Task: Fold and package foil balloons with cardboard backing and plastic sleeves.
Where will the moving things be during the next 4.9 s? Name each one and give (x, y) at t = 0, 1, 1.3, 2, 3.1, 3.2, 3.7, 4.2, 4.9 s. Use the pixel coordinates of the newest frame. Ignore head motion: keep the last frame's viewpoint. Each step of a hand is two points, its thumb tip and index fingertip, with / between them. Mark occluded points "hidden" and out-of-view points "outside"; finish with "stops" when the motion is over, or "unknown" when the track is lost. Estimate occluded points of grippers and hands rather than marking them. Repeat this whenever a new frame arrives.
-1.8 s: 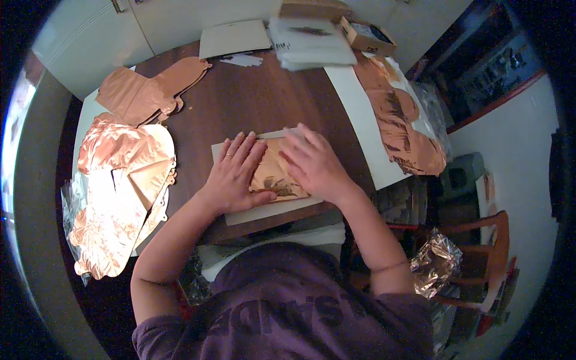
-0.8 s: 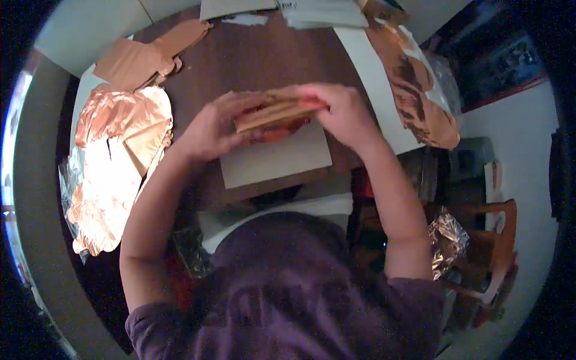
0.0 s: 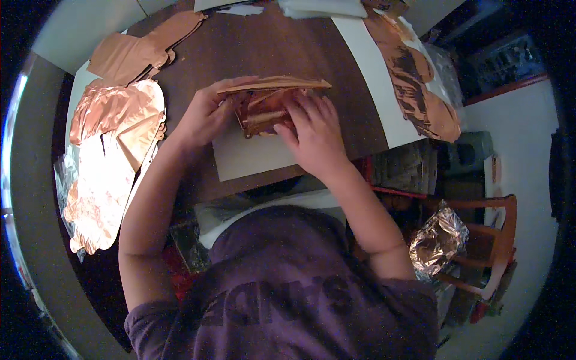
folded rose-gold foil balloon: (272, 103) (272, 105) (279, 112) (272, 115) (270, 126) (272, 127) (268, 126) (267, 127) (270, 135)
left hand: (240, 92)/(252, 80) (240, 108)/(257, 85) (250, 153)/(262, 108) (251, 152)/(260, 105) (260, 148)/(248, 92) (258, 146)/(249, 92) (258, 145)/(252, 91) (269, 145)/(258, 96) (278, 154)/(263, 105)
right hand: (284, 124)/(293, 100) (272, 122)/(276, 98) (278, 129)/(274, 105) (336, 108)/(340, 79) (284, 127)/(293, 91) (295, 120)/(303, 88) (265, 124)/(281, 88) (268, 128)/(288, 91) (314, 138)/(322, 117)

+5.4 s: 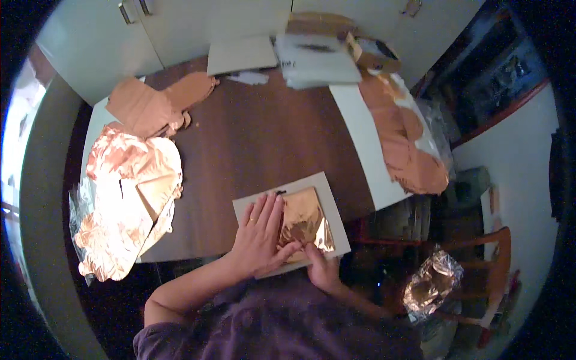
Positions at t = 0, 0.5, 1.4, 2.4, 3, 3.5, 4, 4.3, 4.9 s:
folded rose-gold foil balloon: (295, 225) (324, 200) (322, 231) (308, 251) (331, 225) (328, 213) (312, 259) (306, 259) (311, 250)
cardboard backing card: (292, 225) (323, 199) (319, 232) (305, 254) (323, 230) (323, 218) (308, 259) (303, 260) (307, 253)
clear plastic sleeve: hidden (319, 59) (274, 164) (271, 170) (254, 165) (266, 194) (271, 181) stops
left hand: (296, 240)/(275, 195) (306, 64)/(302, 60) (260, 190)/(253, 180) (264, 193)/(259, 185) (236, 193)/(253, 194) (253, 221)/(254, 206) (266, 209)/(263, 197) (267, 208)/(264, 200) (264, 208)/(261, 203)
right hand: (306, 250)/(306, 240) (337, 225)/(339, 225) (349, 231)/(344, 214) (334, 246)/(325, 235) (357, 227)/(350, 220) (355, 212)/(348, 198) (337, 257)/(329, 245) (331, 255)/(321, 244) (336, 247)/(328, 236)

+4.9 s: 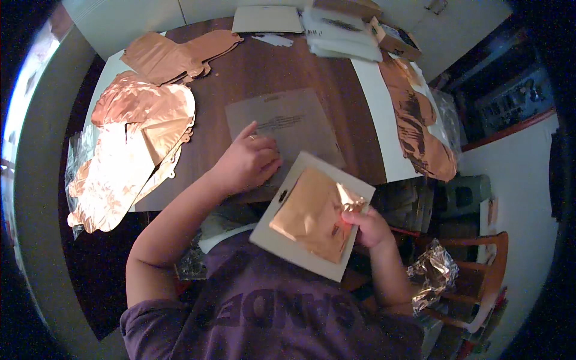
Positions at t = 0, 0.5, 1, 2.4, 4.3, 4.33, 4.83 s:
folded rose-gold foil balloon: (318, 214) (313, 197) (308, 192) (285, 221) (281, 141) stops
cardboard backing card: (313, 216) (310, 198) (306, 191) (285, 215) (278, 138) stops
clear plastic sleeve: (284, 137) (273, 138) (282, 146) (285, 214) (280, 143) stops
left hand: (274, 162)/(272, 156) (275, 171)/(272, 163) (285, 188)/(282, 180) (244, 249)/(247, 226) (260, 178)/(258, 132) (260, 178)/(258, 132) (274, 184)/(287, 151)
right hand: (344, 213)/(336, 202) (337, 205)/(335, 188) (325, 208)/(322, 203) (324, 236)/(329, 215) (285, 216)/(280, 192) (286, 216)/(281, 193) (287, 214)/(284, 189)

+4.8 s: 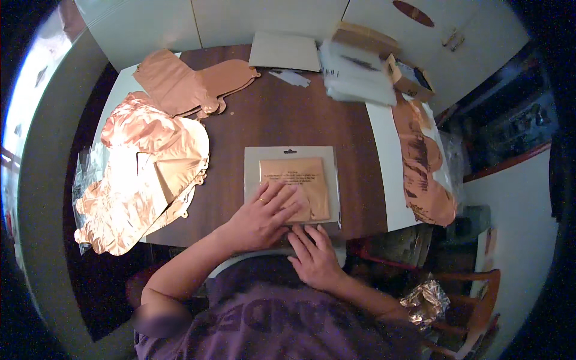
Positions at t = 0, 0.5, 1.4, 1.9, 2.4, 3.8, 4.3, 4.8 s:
thin plastic straw: hidden hidden (292, 93) (324, 233) (319, 217) hidden hidden hidden
adhesive liner strip: hidden hidden hidden hidden hidden (321, 243) (320, 241) (185, 259)
left hand: (283, 230)/(298, 203) (276, 227)/(295, 204) (278, 231)/(295, 205) (294, 220)/(299, 212) (295, 220)/(299, 212) (302, 249)/(315, 235) (304, 254)/(317, 241) (186, 268)/(187, 266)
right hand: (293, 257)/(292, 236) (325, 216)/(331, 213) (306, 101)/(308, 99) (340, 243)/(344, 239) (332, 216)/(339, 209) (335, 247)/(340, 246) (319, 266)/(326, 261) (323, 255)/(329, 251)

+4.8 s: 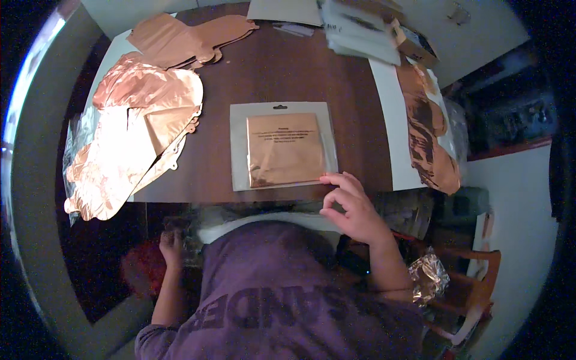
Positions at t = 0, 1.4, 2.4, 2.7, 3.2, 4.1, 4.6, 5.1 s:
folded rose-gold foil balloon: (285, 149) (285, 149) (287, 160) (288, 166) (361, 254) hidden hidden hidden
cardboard backing card: (283, 146) (283, 146) (286, 155) (287, 160) (366, 248) hidden hidden hidden
clear plastic sleeve: (283, 148) (283, 148) (287, 155) (287, 160) (365, 248) hidden hidden hidden
left hand: (178, 235)/(179, 233) (179, 270)/(173, 265) (239, 192)/(233, 176) (270, 206)/(287, 174) (309, 261)/(339, 257) (256, 238)/(267, 228) (201, 198)/(205, 190) (226, 232)/(231, 223)
right hand: (323, 212)/(330, 206) (337, 210)/(340, 182) (326, 188)/(339, 173) (326, 200)/(343, 178) (391, 246)/(383, 238) (413, 201)/(416, 196) (370, 224)/(366, 221) (308, 158)/(308, 160)

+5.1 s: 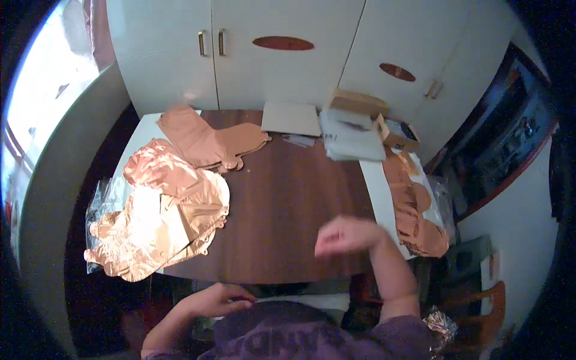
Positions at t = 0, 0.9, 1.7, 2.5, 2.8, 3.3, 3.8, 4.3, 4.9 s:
left hand: (249, 305)/(252, 299) (208, 233)/(199, 208) (210, 230)/(214, 212) (225, 302)/(228, 294) (243, 307)/(240, 296) (268, 306)/(268, 303) (271, 303)/(270, 302) (288, 304)/(287, 301) (270, 295)/(276, 294)
right hand: (318, 249)/(317, 251) (306, 139)/(305, 138) (301, 144)/(304, 144) (301, 301)/(299, 295) (297, 307)/(296, 299) (300, 302)/(301, 298) (292, 302)/(294, 300) (293, 295)/(292, 293) (283, 310)/(283, 309)

